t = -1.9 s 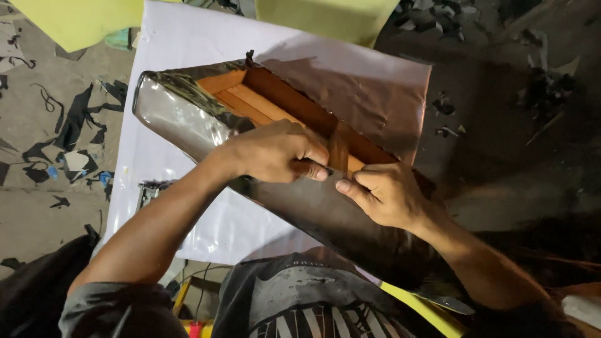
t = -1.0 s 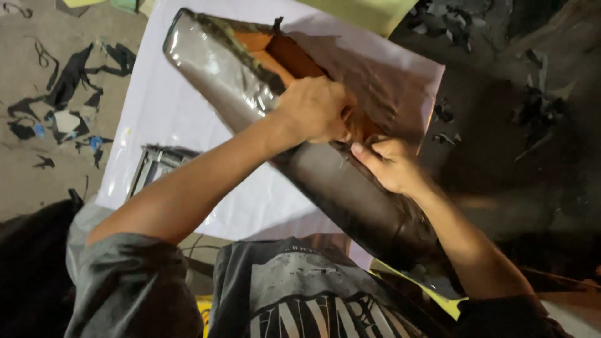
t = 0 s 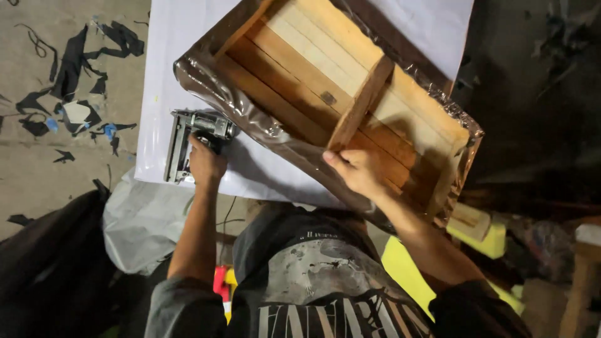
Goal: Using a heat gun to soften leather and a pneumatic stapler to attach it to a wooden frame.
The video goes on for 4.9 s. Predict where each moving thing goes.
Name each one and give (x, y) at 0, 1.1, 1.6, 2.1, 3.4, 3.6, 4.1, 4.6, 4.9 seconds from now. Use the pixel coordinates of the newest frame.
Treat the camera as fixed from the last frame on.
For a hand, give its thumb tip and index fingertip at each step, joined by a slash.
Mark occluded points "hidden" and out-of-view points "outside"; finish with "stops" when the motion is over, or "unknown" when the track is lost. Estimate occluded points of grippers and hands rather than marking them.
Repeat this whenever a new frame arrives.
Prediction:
wooden frame covered in brown leather: (333, 108) (348, 125) (349, 119) (339, 131) (360, 134) (359, 129) (356, 128) (362, 123) (361, 122)
gray pneumatic stapler: (195, 143) (277, 198) (209, 168) (211, 161) stops
left hand: (226, 153)/(196, 137) (300, 214)/(284, 218) (220, 186)/(206, 179) (233, 109)/(216, 75) (363, 62)/(337, 61) (348, 57)/(328, 58) (365, 44)/(353, 37) (373, 43)/(371, 39) (370, 35)/(367, 37)
right hand: (326, 153)/(344, 173) (290, 163)/(300, 175) (290, 163)/(309, 165) (334, 170)/(353, 156) (364, 70)/(389, 100) (369, 62)/(390, 96) (356, 66)/(363, 89) (365, 72)/(371, 101) (374, 69)/(377, 100)

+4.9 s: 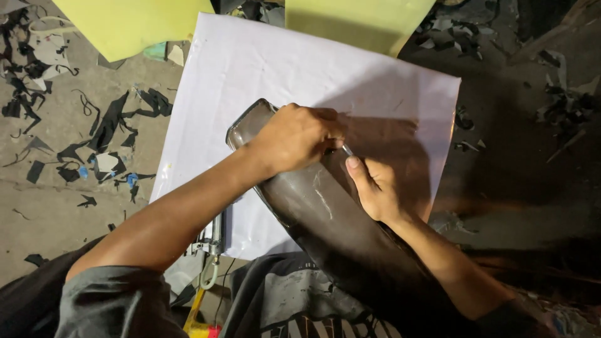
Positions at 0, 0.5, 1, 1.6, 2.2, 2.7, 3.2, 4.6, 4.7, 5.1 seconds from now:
wooden frame covered in brown leather: (338, 211) (337, 213) (331, 208) (331, 207) (330, 205) (325, 197) (330, 200) (337, 202) (335, 213) (296, 234)
gray pneumatic stapler: (210, 229) (210, 229) (210, 229) (210, 229) (210, 229) (210, 229) (210, 229) (203, 212) (203, 213) (189, 264)
left hand: (339, 143)/(338, 144) (341, 168)/(331, 153) (334, 154)/(327, 153) (333, 155)/(345, 147) (336, 138)/(328, 145) (342, 139)/(327, 143) (345, 134)/(338, 135) (233, 210)/(207, 208) (233, 212)/(206, 209) (203, 275)/(199, 267)
right hand: (353, 160)/(358, 186) (347, 155)/(355, 183) (338, 156)/(332, 158) (339, 170)/(339, 179) (345, 161)/(351, 167) (343, 173)/(353, 182) (341, 158)/(354, 177) (362, 172)/(354, 152) (348, 174)/(349, 171) (270, 231)/(283, 251)

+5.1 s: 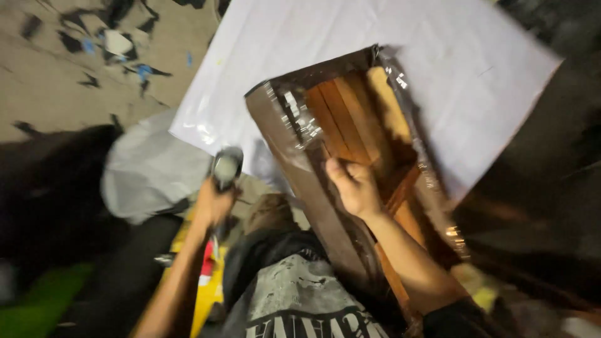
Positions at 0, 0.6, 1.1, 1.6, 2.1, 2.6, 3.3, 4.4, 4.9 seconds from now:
wooden frame covered in brown leather: (357, 174) (377, 187) (386, 177) (384, 165) (395, 159) (392, 153) (387, 146) (388, 146) (415, 142)
gray pneumatic stapler: (224, 175) (237, 257) (217, 259) (254, 118) (267, 120) stops
left hand: (237, 189)/(230, 180) (256, 287)/(248, 268) (236, 296)/(237, 280) (275, 133)/(257, 111) (384, 111)/(371, 93) (377, 104)/(372, 100) (387, 84)/(378, 86) (426, 57)/(423, 55) outside
right hand: (330, 162)/(336, 187) (272, 198)/(285, 214) (289, 193)/(308, 207) (389, 133)/(400, 162) (413, 96)/(398, 107) (394, 104)/(400, 131) (376, 98)/(384, 119) (411, 101)/(420, 115) (446, 69)/(442, 76)

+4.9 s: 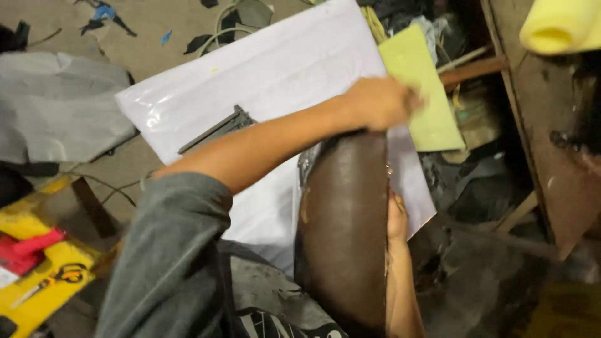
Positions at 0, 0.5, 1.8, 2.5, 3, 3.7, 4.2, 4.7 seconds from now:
wooden frame covered in brown leather: (346, 230) (344, 235) (331, 241) (328, 243) (326, 246) (327, 245) (360, 242) (381, 243)
gray pneumatic stapler: (224, 131) (229, 144) (163, 199) (176, 243) (154, 139) (200, 127) (195, 133) (195, 133)
left hand: (404, 98)/(404, 96) (239, 174)/(230, 136) (165, 238)/(169, 225) (168, 282)/(173, 272) (162, 168)/(157, 147) (228, 154)/(213, 122) (311, 169)/(312, 150) (406, 251)/(404, 235)
right hand: (390, 188)/(384, 191) (388, 195)/(382, 193) (244, 191)/(236, 206) (241, 188)/(240, 207) (239, 230)/(254, 227) (285, 278)/(285, 283) (389, 241)/(389, 243) (393, 257)/(395, 258)

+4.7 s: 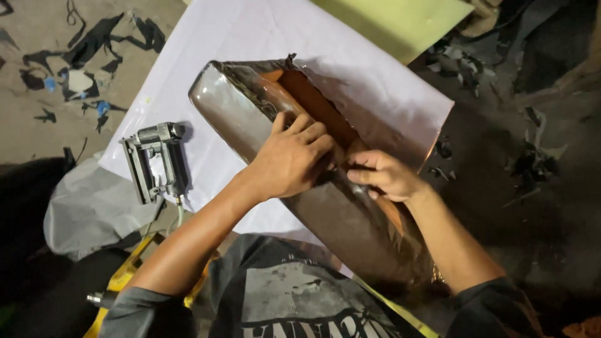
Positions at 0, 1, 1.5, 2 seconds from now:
wooden frame covered in brown leather: (315, 169) (338, 152) (331, 148) (326, 144)
left hand: (336, 164)/(326, 149) (363, 154)/(357, 151) (361, 153)/(347, 153) (364, 146)/(366, 140)
right hand: (343, 176)/(349, 176) (360, 160)/(358, 159) (364, 159)/(366, 161) (378, 163)/(379, 170)

